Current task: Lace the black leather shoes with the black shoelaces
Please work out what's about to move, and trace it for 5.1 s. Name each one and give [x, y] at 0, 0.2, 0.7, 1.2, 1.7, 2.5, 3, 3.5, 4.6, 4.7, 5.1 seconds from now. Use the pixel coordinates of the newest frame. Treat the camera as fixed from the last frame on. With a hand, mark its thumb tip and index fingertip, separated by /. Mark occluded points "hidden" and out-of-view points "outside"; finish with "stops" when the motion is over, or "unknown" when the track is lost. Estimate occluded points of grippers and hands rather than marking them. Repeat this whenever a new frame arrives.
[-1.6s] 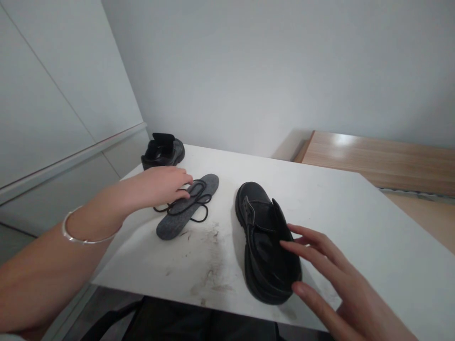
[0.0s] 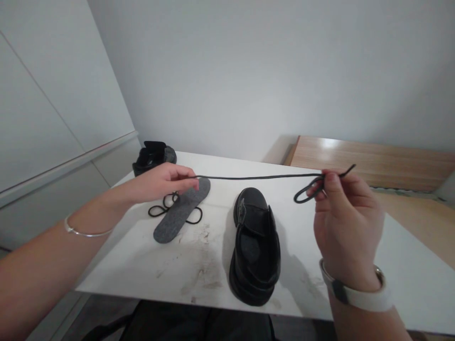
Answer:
black shoelace: [238, 177] [242, 169] [242, 160] [239, 186] [233, 184] [234, 185] [233, 184] [235, 184] [239, 186] [241, 187] [244, 187]
left hand: [199, 184]/[196, 191] [173, 164]/[173, 173] [136, 127]/[144, 124] [192, 161]/[194, 163] [226, 203]/[227, 205] [237, 201]/[237, 204] [239, 201]/[238, 204] [239, 201]/[238, 204] [243, 205]/[240, 207] [243, 203]/[242, 205] [240, 198]/[248, 202]
right hand: [326, 173]/[324, 173] [349, 176]/[348, 180] [340, 170]/[341, 177] [288, 178]/[284, 182] [263, 190]/[262, 194] [279, 204]/[276, 206] [274, 208]/[274, 209] [273, 208]/[273, 210] [273, 214]/[273, 216] stops

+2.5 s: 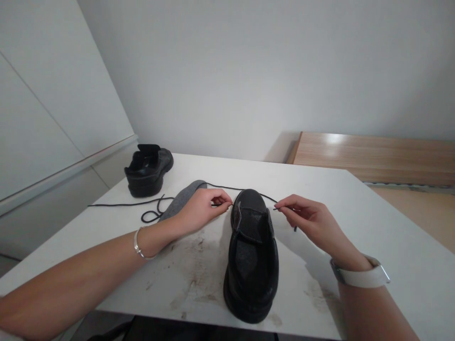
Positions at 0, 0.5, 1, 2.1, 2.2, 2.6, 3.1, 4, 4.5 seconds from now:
black shoelace: [229, 188] [229, 187] [230, 187] [235, 189] [236, 189] [240, 189] [271, 199] [259, 195] [263, 196]
left hand: [233, 205]/[233, 208] [234, 205]/[234, 207] [235, 205]/[234, 208] [239, 209]/[236, 211] [239, 207]/[238, 209] [236, 202]/[245, 205] [247, 207]/[247, 211] [252, 191]/[257, 197] [263, 195]/[258, 193]
right hand: [277, 208]/[275, 209] [273, 212]/[273, 213] [272, 212]/[272, 213] [272, 218]/[272, 221] [272, 219]/[272, 222] [273, 221]/[273, 223] [272, 216]/[268, 220] [262, 200]/[259, 201] [264, 198]/[261, 191]

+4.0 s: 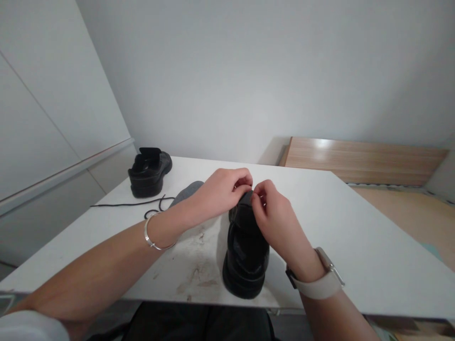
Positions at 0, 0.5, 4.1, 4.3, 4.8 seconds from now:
black shoelace: [252, 191] [256, 190] [250, 169] [248, 193] [248, 203]
left hand: [246, 188]/[251, 193] [255, 190]/[251, 188] [229, 39]/[225, 44] [175, 92]/[168, 110] [153, 151]/[162, 153]
right hand: [255, 195]/[253, 196] [256, 192]/[254, 187] unknown

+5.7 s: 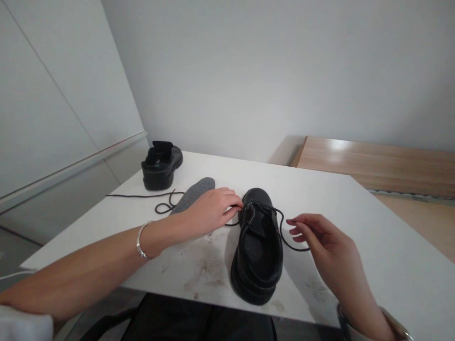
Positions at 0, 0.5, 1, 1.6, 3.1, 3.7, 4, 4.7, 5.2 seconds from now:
black shoelace: [262, 207] [257, 204] [257, 203] [256, 204] [292, 211] [296, 205] [294, 203] [287, 196] [294, 221]
left hand: [240, 208]/[242, 211] [214, 166]/[216, 169] [195, 148]/[191, 147] [230, 187]/[232, 190] [268, 206]/[269, 211] [266, 204]/[267, 208] [285, 218]/[284, 203] [291, 157]/[288, 162] [297, 201]/[286, 215]
right hand: [296, 222]/[294, 223] [284, 217]/[281, 221] [291, 210]/[291, 209] [278, 210]/[277, 213] [312, 212]/[311, 215] [360, 201]/[348, 212] unknown

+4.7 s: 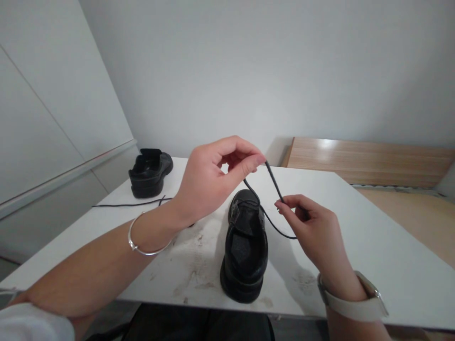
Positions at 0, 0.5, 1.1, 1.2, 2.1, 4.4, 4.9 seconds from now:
black leather shoe: [245, 246] [245, 246] [245, 248] [245, 248] [245, 246] [192, 254] [192, 254]
black shoelace: [267, 194] [275, 217] [273, 230] [272, 230] [275, 233] [198, 207] [216, 205]
left hand: [262, 157]/[262, 163] [271, 198]/[263, 211] [254, 207]/[256, 211] [256, 207]/[255, 212] [258, 206]/[254, 207] unknown
right hand: [278, 203]/[279, 207] [277, 204]/[275, 204] [263, 211]/[265, 211] stops

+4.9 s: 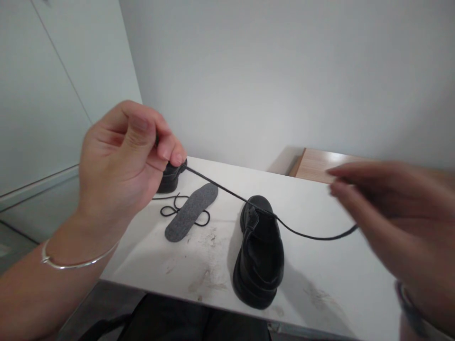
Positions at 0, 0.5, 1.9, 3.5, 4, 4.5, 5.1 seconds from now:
black shoelace: [259, 208] [250, 191] [269, 204] [271, 212] [262, 209] stops
left hand: [169, 111]/[171, 138] [216, 145]/[236, 116] [265, 206]/[273, 204] [188, 105]/[221, 111] [169, 145]/[177, 152] [202, 162]/[202, 163] [246, 208]/[252, 212]
right hand: [307, 194]/[307, 187] [267, 217]/[267, 219] [274, 212]/[273, 210] unknown

